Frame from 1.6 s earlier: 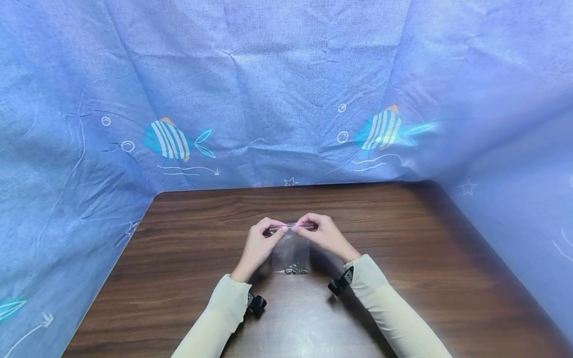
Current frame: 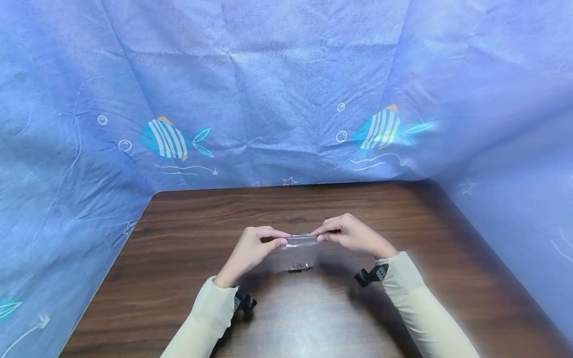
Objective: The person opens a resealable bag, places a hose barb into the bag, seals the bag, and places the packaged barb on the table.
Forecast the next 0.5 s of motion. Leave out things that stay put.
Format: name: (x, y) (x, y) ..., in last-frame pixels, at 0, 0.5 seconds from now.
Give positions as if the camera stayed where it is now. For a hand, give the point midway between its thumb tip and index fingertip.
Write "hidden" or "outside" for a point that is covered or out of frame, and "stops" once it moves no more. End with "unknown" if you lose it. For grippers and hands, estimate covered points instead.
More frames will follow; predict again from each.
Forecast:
left hand: (289, 241) (285, 229)
right hand: (315, 240) (313, 227)

